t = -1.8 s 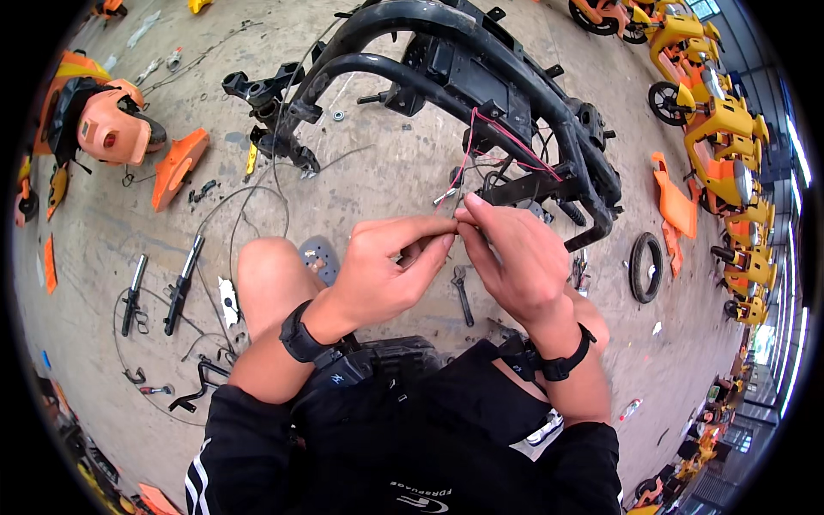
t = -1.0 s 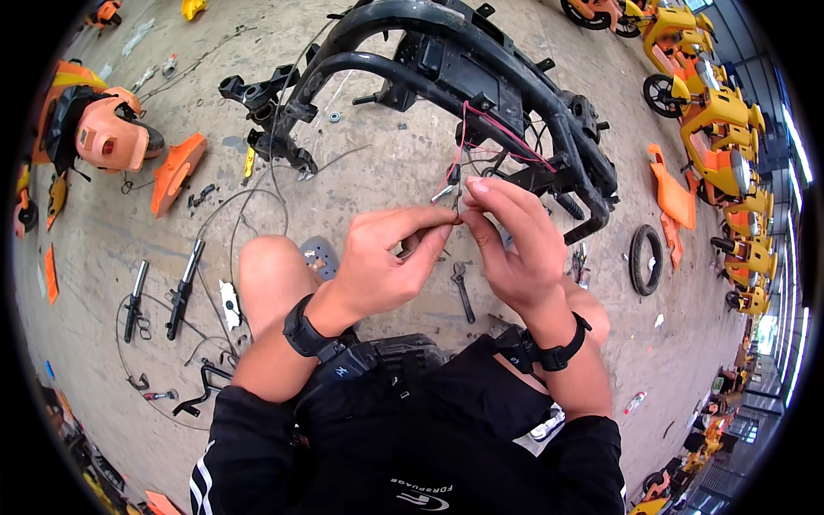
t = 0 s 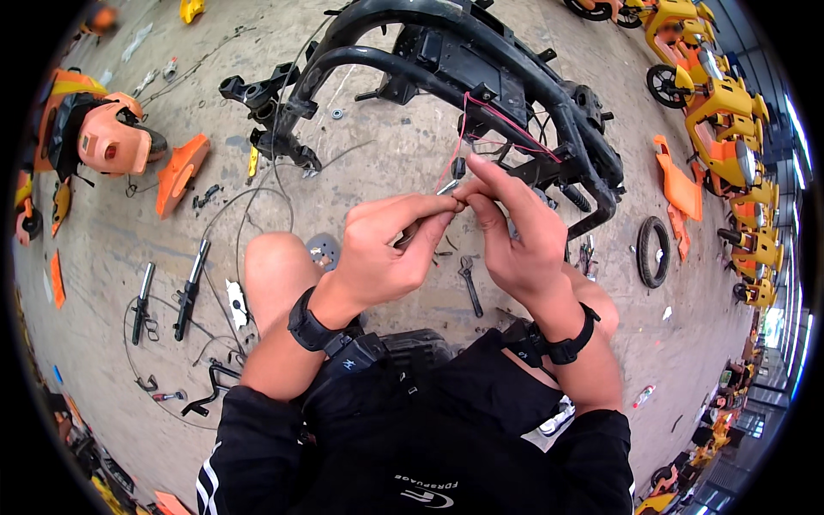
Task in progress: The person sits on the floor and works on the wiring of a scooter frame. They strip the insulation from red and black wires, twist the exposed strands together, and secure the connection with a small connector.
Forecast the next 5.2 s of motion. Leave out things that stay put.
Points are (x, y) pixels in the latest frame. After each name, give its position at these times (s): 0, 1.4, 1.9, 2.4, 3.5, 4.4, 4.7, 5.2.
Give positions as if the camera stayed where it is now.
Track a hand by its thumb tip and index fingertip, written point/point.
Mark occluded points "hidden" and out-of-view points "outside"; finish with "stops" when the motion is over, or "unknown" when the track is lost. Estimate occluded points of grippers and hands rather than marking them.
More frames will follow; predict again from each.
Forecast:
thin red and black wires: (458, 148) (464, 144) (459, 158) (453, 157) (451, 165) (455, 167) stops
left hand: (442, 215)/(451, 204) (439, 227)/(452, 214) (444, 225)/(453, 212) (437, 228)/(442, 220) (424, 224)/(431, 215) (444, 208)/(449, 196) (441, 204)/(447, 195) (424, 185)/(430, 175)
right hand: (471, 198)/(469, 157) (464, 215)/(454, 155) (475, 210)/(473, 167) (458, 207)/(434, 197) (448, 212)/(436, 207) (462, 221)/(462, 209) stops

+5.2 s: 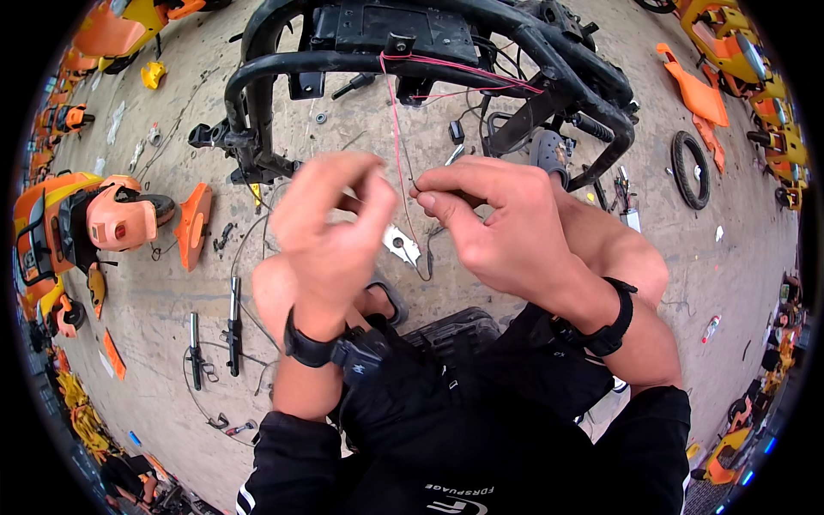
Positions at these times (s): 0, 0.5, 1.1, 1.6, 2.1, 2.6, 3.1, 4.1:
thin red and black wires: (403, 148) (403, 140) (399, 137) (395, 132) (398, 130) (404, 129) (405, 128) (389, 124)
left hand: (376, 174)/(375, 162) (402, 189)/(405, 173) (396, 185)/(395, 175) (387, 173)/(391, 163) (356, 165)/(356, 157) (409, 174)/(411, 155) (410, 173)/(415, 157) (408, 184)/(409, 166)
right hand: (433, 195)/(424, 185) (431, 198)/(425, 188) (431, 190)/(418, 183) (430, 180)/(409, 171) (439, 180)/(427, 168) (435, 189)/(426, 183) (438, 186)/(428, 186) (435, 190)/(427, 177)

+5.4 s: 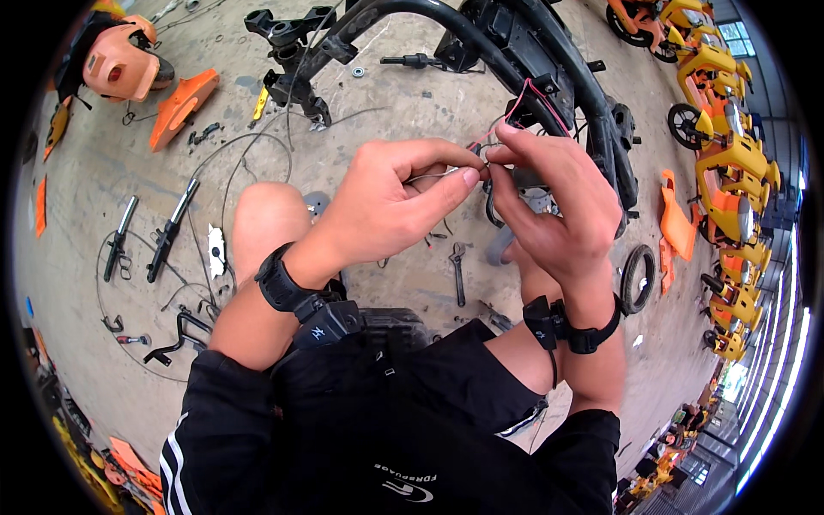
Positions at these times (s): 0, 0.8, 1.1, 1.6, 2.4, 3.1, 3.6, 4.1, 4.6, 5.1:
thin red and black wires: (489, 144) (502, 143) (511, 142) (499, 140) (497, 148) (511, 141) (504, 139) (491, 153) (491, 135) (494, 138)
left hand: (465, 179)/(472, 166) (475, 178)/(494, 164) (474, 183)/(490, 172) (458, 168)/(471, 157) (472, 198)/(488, 182) (497, 153)/(500, 153) (502, 147)/(499, 146) (493, 143)/(492, 142) (489, 141)/(489, 141) (491, 159)/(493, 164)
right hand: (505, 162)/(502, 126) (519, 164)/(540, 123) (524, 167)/(552, 116) (525, 130)/(542, 99) (509, 182)/(518, 145) (523, 189)/(499, 162) (508, 205)/(478, 167) (502, 258)/(463, 201) (475, 300)/(444, 244) (485, 280)/(482, 251)

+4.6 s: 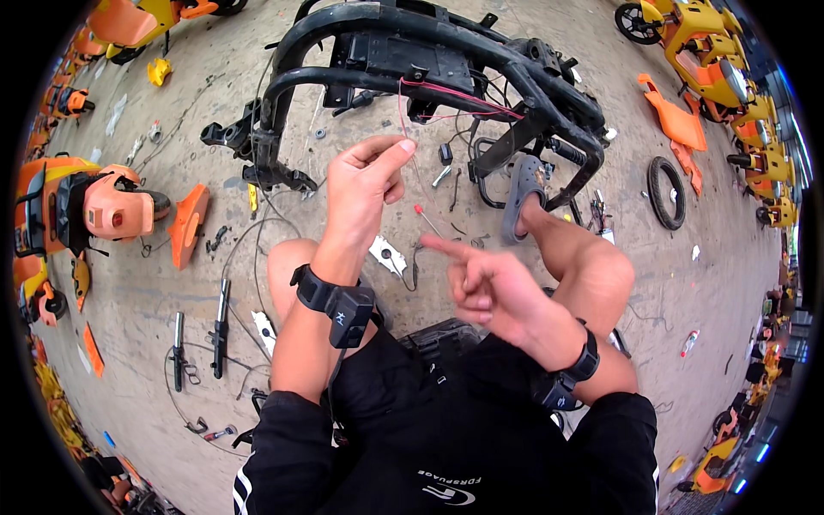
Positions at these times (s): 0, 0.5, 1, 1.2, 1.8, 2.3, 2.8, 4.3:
left hand: (407, 145)/(412, 145) (414, 159)/(422, 161) (418, 174)/(422, 172) (418, 173)/(422, 168) (415, 166)/(417, 158) (407, 160)/(407, 153) (401, 149)/(398, 139) (418, 158)/(430, 156)
right hand: (463, 282)/(425, 246) (462, 261)/(454, 237) (432, 188)/(429, 178) (430, 196)/(425, 188) (435, 192)/(430, 183) (432, 194)/(425, 185) (430, 193)/(422, 187) (429, 207)/(429, 201)

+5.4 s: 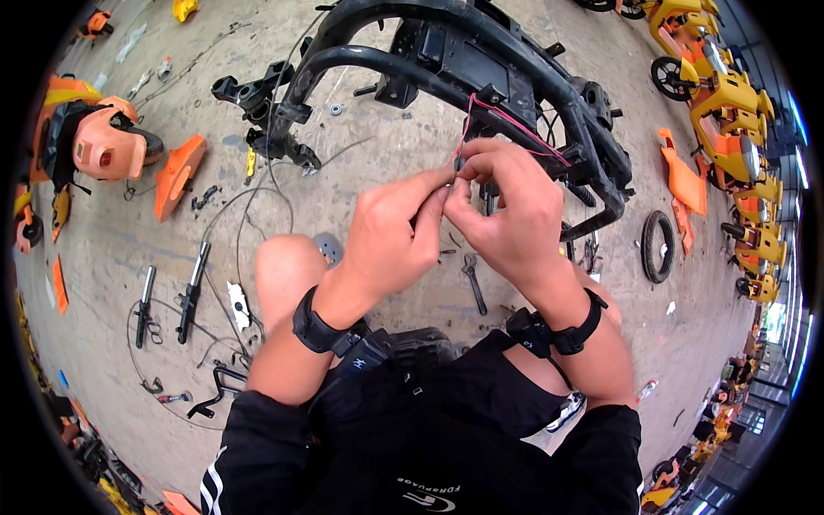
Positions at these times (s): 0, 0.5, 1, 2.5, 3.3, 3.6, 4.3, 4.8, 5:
left hand: (437, 189)/(448, 173) (435, 191)/(444, 181) (430, 165)/(428, 153) (425, 188)/(430, 178) (428, 189)/(434, 179) (430, 190)/(435, 180) (435, 186)/(435, 177) stops
right hand: (455, 181)/(467, 171) (457, 186)/(462, 169) (455, 178)/(452, 180) (445, 180)/(453, 177) (460, 163)/(465, 155) (460, 158)/(467, 151) (458, 177)/(461, 164) stops

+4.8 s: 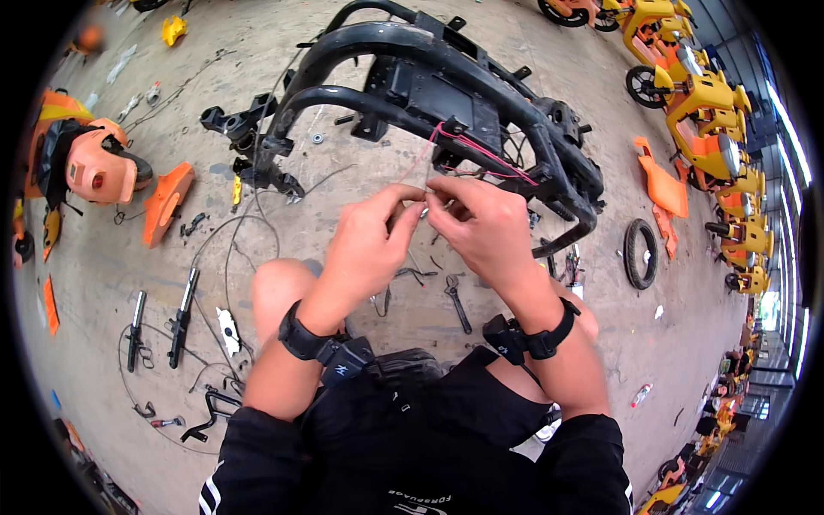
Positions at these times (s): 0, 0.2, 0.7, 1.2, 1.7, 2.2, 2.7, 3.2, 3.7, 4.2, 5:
left hand: (416, 211)/(417, 200) (413, 211)/(415, 199) (413, 209)/(414, 200) (414, 210)/(415, 201) (415, 213)/(416, 203) (415, 214)/(418, 205) (422, 218)/(423, 212) (417, 208)/(419, 192) (413, 205)/(415, 187) (421, 203)/(426, 191) (422, 204)/(432, 186)
right hand: (430, 202)/(433, 186) (429, 203)/(434, 192) (434, 199)/(438, 193) (434, 194)/(441, 190) (438, 189)/(444, 183) (472, 158)/(479, 151) (441, 192)/(429, 191) (440, 172)/(426, 180) (432, 174)/(430, 184) (439, 187)/(441, 175) (446, 190)/(449, 185)

